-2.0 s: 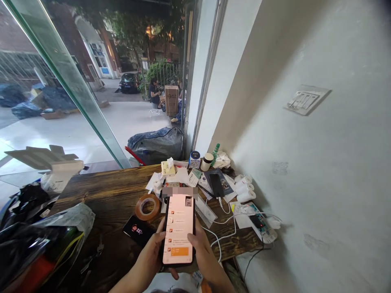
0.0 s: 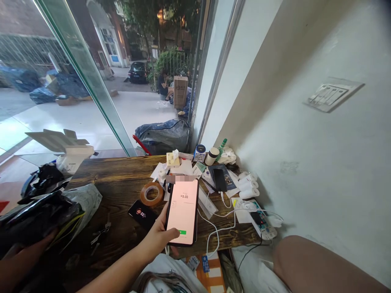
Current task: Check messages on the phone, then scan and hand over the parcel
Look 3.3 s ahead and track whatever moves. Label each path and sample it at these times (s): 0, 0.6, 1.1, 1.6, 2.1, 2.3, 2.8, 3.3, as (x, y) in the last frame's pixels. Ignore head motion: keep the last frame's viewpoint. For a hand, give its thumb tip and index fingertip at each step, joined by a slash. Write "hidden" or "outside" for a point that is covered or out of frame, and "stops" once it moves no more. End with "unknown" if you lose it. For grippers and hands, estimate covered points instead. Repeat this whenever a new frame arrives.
left hand: (180, 233)/(169, 198) (179, 235)/(171, 198) (180, 236)/(175, 199) (177, 237)/(169, 200) (176, 238)/(171, 199) (175, 235)/(171, 201) (170, 221)/(174, 198) (168, 219)/(173, 197)

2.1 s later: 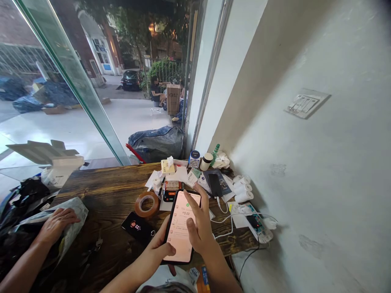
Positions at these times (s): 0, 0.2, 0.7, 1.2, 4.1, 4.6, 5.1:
black smartphone: (181, 226) (182, 227) (179, 224) (176, 224) (178, 223) (177, 220) (176, 219)
left hand: (173, 252)/(167, 210) (172, 249)/(167, 212) (166, 234)/(170, 208) (164, 232)/(169, 207) (165, 236)/(168, 207) (169, 237)/(164, 208) (168, 223)/(165, 207)
right hand: (189, 221)/(185, 192) (189, 220)/(183, 193) (189, 221)/(188, 199) (183, 241)/(181, 208) unknown

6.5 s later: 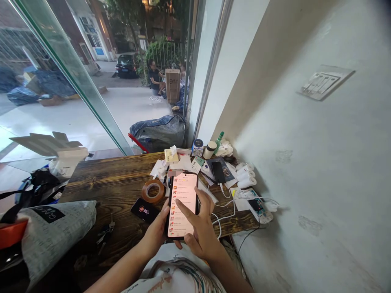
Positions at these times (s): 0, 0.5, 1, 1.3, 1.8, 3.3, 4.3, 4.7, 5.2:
right hand: (185, 237)/(178, 201) (189, 215)/(188, 196) (180, 227)/(182, 202) (181, 227)/(184, 202) (181, 225)/(183, 204) (198, 196)/(191, 193) (193, 213)/(184, 198) stops

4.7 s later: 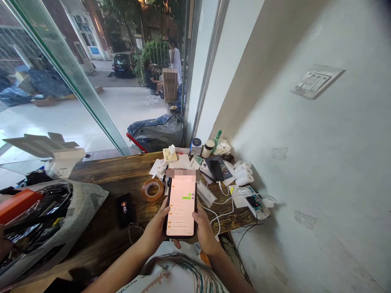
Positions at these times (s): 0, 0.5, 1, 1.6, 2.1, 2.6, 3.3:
left hand: (172, 205)/(170, 192) (172, 206)/(170, 193) (172, 206)/(169, 192) (176, 215)/(170, 193) (177, 212)/(169, 194) (176, 215)/(170, 193) (174, 223)/(171, 191)
right hand: (193, 210)/(183, 196) (192, 210)/(183, 196) (191, 210)/(183, 197) (190, 211)/(182, 197) (190, 210)/(182, 198) (190, 213)/(182, 198) (185, 224)/(184, 196)

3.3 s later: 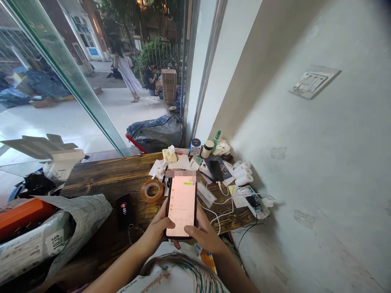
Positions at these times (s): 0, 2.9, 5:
black smartphone: (181, 206) (200, 197) hidden
left hand: (174, 224)/(171, 192) (204, 210)/(198, 189) unknown
right hand: (185, 225)/(184, 196) (208, 200)/(207, 191) unknown

